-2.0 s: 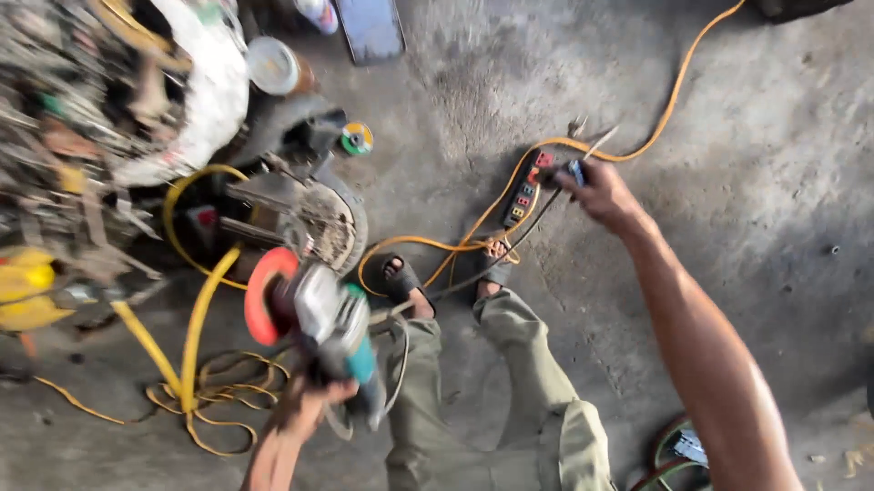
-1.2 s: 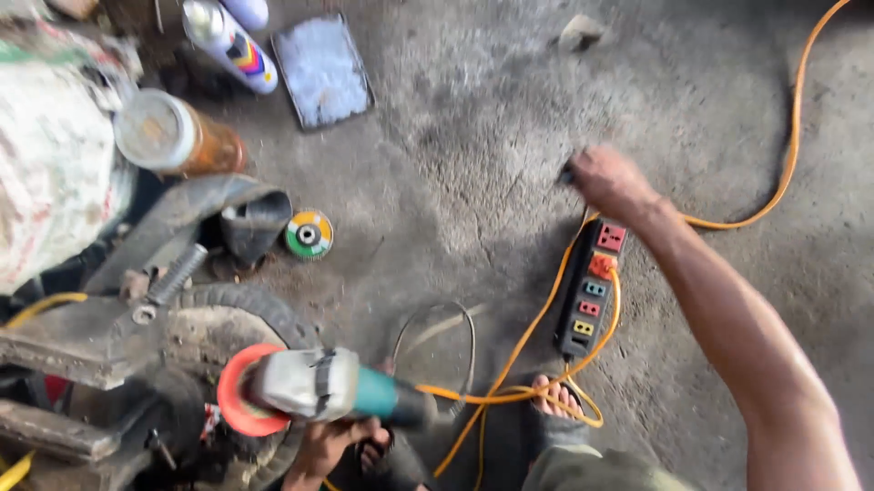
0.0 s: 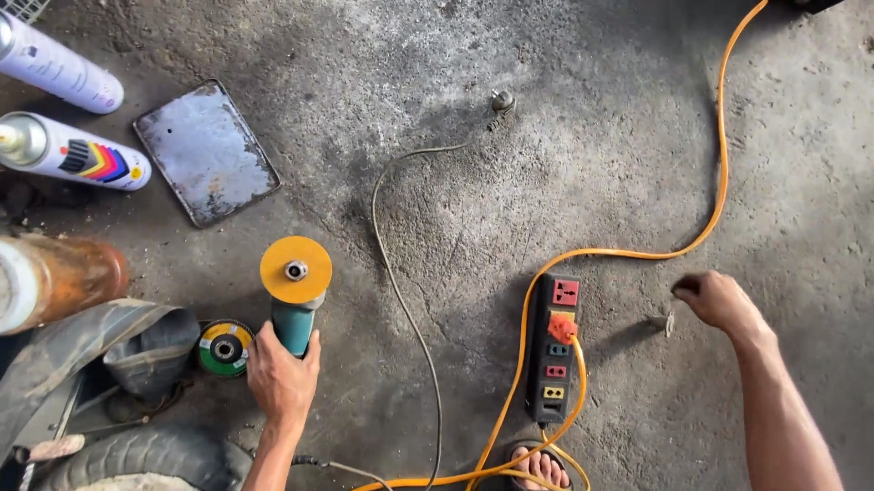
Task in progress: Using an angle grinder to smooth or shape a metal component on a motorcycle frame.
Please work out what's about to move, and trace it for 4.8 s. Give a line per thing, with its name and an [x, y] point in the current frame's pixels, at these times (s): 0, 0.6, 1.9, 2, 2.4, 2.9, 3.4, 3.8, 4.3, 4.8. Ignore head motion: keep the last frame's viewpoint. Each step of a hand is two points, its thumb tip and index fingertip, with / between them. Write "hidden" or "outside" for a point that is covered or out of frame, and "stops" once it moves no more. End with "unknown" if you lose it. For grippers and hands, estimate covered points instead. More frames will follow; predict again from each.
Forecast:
power plug on grey cord: [501, 102] [505, 99] [564, 295] [568, 295] [544, 292] stops
small metal component with round hole: [662, 323] [662, 323] [662, 323] [662, 323] [654, 288] [442, 475] outside outside outside outside
left hand: [317, 334]/[273, 323] [318, 331]/[276, 323] [310, 416]/[267, 384] [315, 397]/[269, 369] [332, 422]/[287, 400] outside outside outside outside outside
right hand: [672, 292]/[671, 291] [503, 106]/[517, 89] [568, 298]/[563, 287] [582, 300]/[570, 283] [638, 297]/[658, 292] outside outside outside outside outside

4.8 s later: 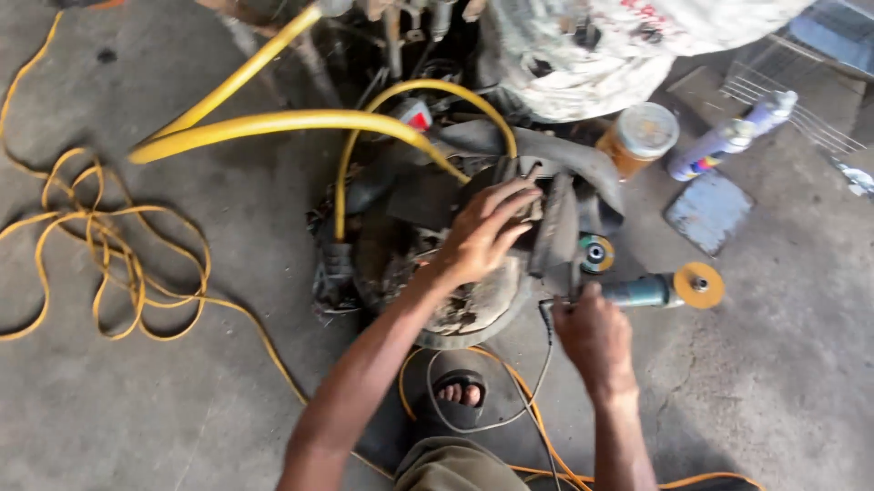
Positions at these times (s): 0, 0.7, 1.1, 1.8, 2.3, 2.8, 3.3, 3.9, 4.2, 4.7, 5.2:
steel bench vise with crank handle: [526, 225] [499, 245] [492, 256] [492, 255] [498, 247] [502, 245] [498, 250] [500, 248] [502, 250] [493, 262] [490, 262]
left hand: [534, 225]/[544, 195] [520, 218]/[519, 190] [513, 214]/[511, 188] [510, 214]/[507, 189] [521, 213]/[516, 188] [524, 215]/[520, 190] [523, 214]/[518, 190] [521, 216]/[516, 192] [511, 220]/[507, 195] [508, 219]/[503, 197] [516, 222]/[507, 198]
right hand: [564, 303]/[588, 309] [580, 206]/[585, 206] [545, 326]/[537, 326] [538, 335]/[539, 334] [537, 346]/[540, 349] [542, 350]/[550, 356] [542, 349]/[545, 358] [556, 293]/[550, 316] [562, 288]/[545, 309] [560, 306]/[534, 334] [554, 304]/[536, 338]

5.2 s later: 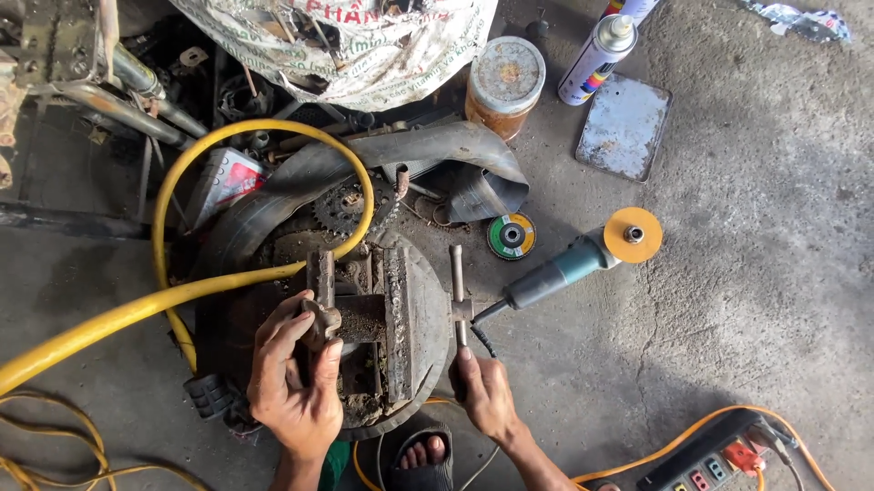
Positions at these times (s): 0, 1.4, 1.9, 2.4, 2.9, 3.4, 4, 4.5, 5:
small metal component with round hole: [322, 321] [311, 322] [310, 321] [307, 321] [311, 322] [350, 323] [347, 359] [347, 352] [347, 350]
steel bench vise with crank handle: [381, 319] [379, 318] [378, 316] [377, 317] [387, 312] [388, 297] [397, 297] [389, 310] [392, 303]
left hand: [332, 344]/[308, 316] [316, 343]/[297, 319] [314, 344]/[293, 318] [314, 343]/[293, 316] [317, 346]/[296, 319] [362, 329]/[340, 303] [356, 375]/[348, 338] [367, 373]/[355, 332] [365, 377]/[360, 341]
right hand: [464, 352]/[461, 395] [460, 336]/[456, 375] [454, 341]/[455, 378] [460, 348]/[455, 391] [458, 441]/[469, 403] [474, 247]/[467, 232] [493, 235]/[466, 216] [505, 311]/[496, 280] [486, 416]/[475, 391]

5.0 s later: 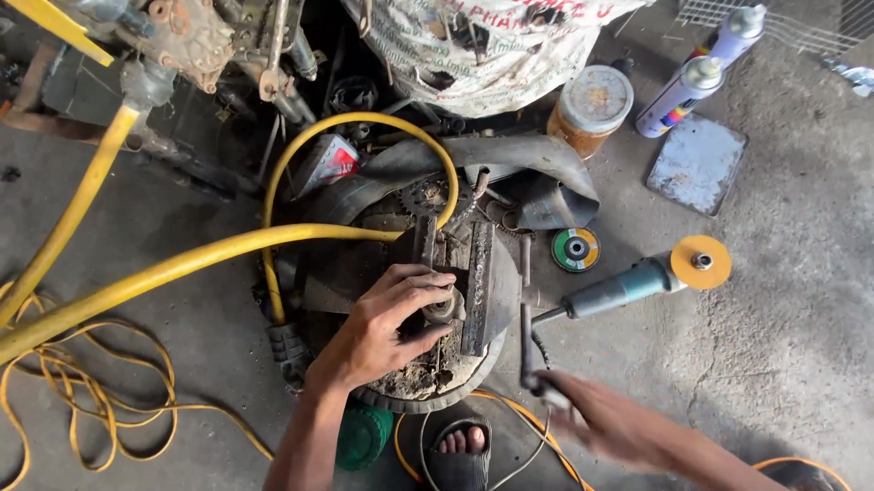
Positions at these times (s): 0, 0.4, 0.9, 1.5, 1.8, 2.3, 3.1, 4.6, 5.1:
steel bench vise with crank handle: [466, 286] [465, 286] [463, 288] [462, 286] [460, 289] [518, 288] [517, 287] [442, 289] [435, 286]
left hand: [451, 333]/[455, 299] [451, 338]/[454, 302] [446, 337]/[445, 300] [441, 337]/[444, 304] [442, 339]/[446, 306] [436, 341]/[440, 305] [439, 339]/[439, 306] [570, 379]/[572, 360] [583, 346]/[594, 334]
right hand: [544, 403]/[534, 381] [543, 225]/[540, 216] [579, 297]/[593, 275] [561, 400]/[553, 374] [536, 215]/[538, 212] [569, 317]/[562, 286] [569, 242]/[568, 225] [504, 235]/[512, 233] [499, 235]/[511, 253]

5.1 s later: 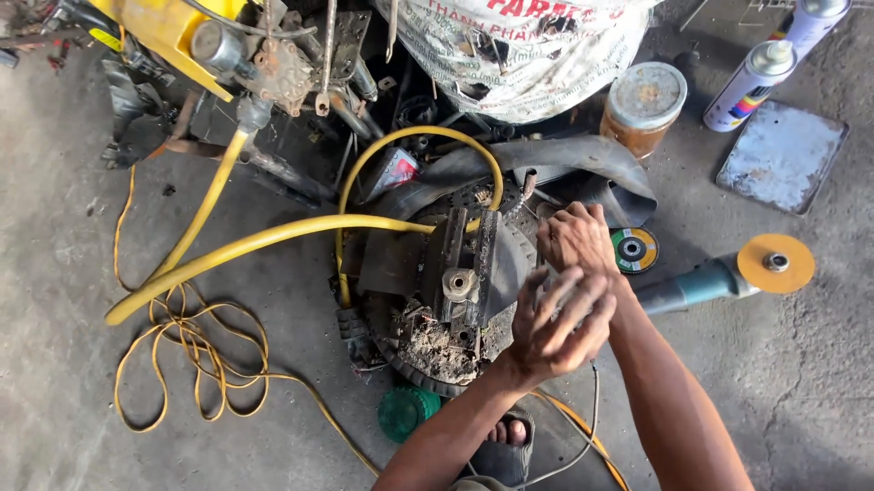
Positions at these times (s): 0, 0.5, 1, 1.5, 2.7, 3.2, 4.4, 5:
teal angle grinder with orange disc: [705, 282] [705, 282] [705, 282] [705, 282] [429, 369] [408, 374] [410, 354] [410, 349]
left hand: [601, 317]/[612, 305] [584, 256]/[586, 242] [565, 202]/[567, 201] [655, 374]/[657, 338] [432, 434]/[404, 357] [395, 433]/[368, 371] [390, 427]/[377, 364] [384, 429]/[368, 373]
right hand: [541, 225]/[555, 243] [542, 246]/[548, 253] [524, 302]/[528, 293] [860, 391]/outside [424, 398]/[430, 356] [426, 363]/[411, 335] [423, 363]/[424, 347] [429, 358]/[431, 337]

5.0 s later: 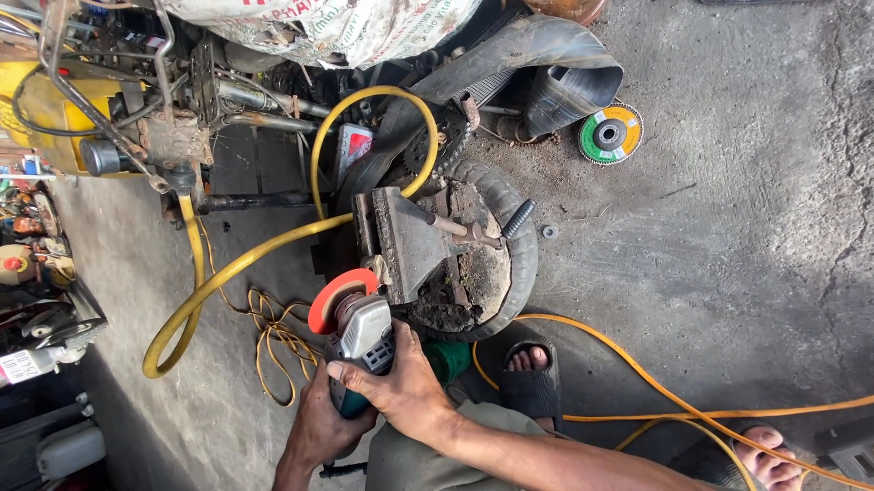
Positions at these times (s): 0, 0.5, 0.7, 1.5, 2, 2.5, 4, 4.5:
teal angle grinder with orange disc: [359, 344] [358, 342] [358, 339] [361, 338] [362, 337] [364, 335] [314, 360] [321, 328]
left hand: [373, 406]/[352, 363] [369, 408]/[356, 373] [371, 407]/[352, 375] [374, 405]/[353, 373] [374, 405]/[355, 369] [374, 404]/[356, 367] [322, 404]/[299, 346] [303, 364]/[307, 307]
right hand: [335, 367]/[371, 329] [337, 366]/[372, 328] [336, 364]/[373, 324] [339, 361]/[377, 321] [342, 359]/[382, 319] [345, 354]/[386, 315] [297, 402]/[328, 350] [300, 381]/[338, 327]

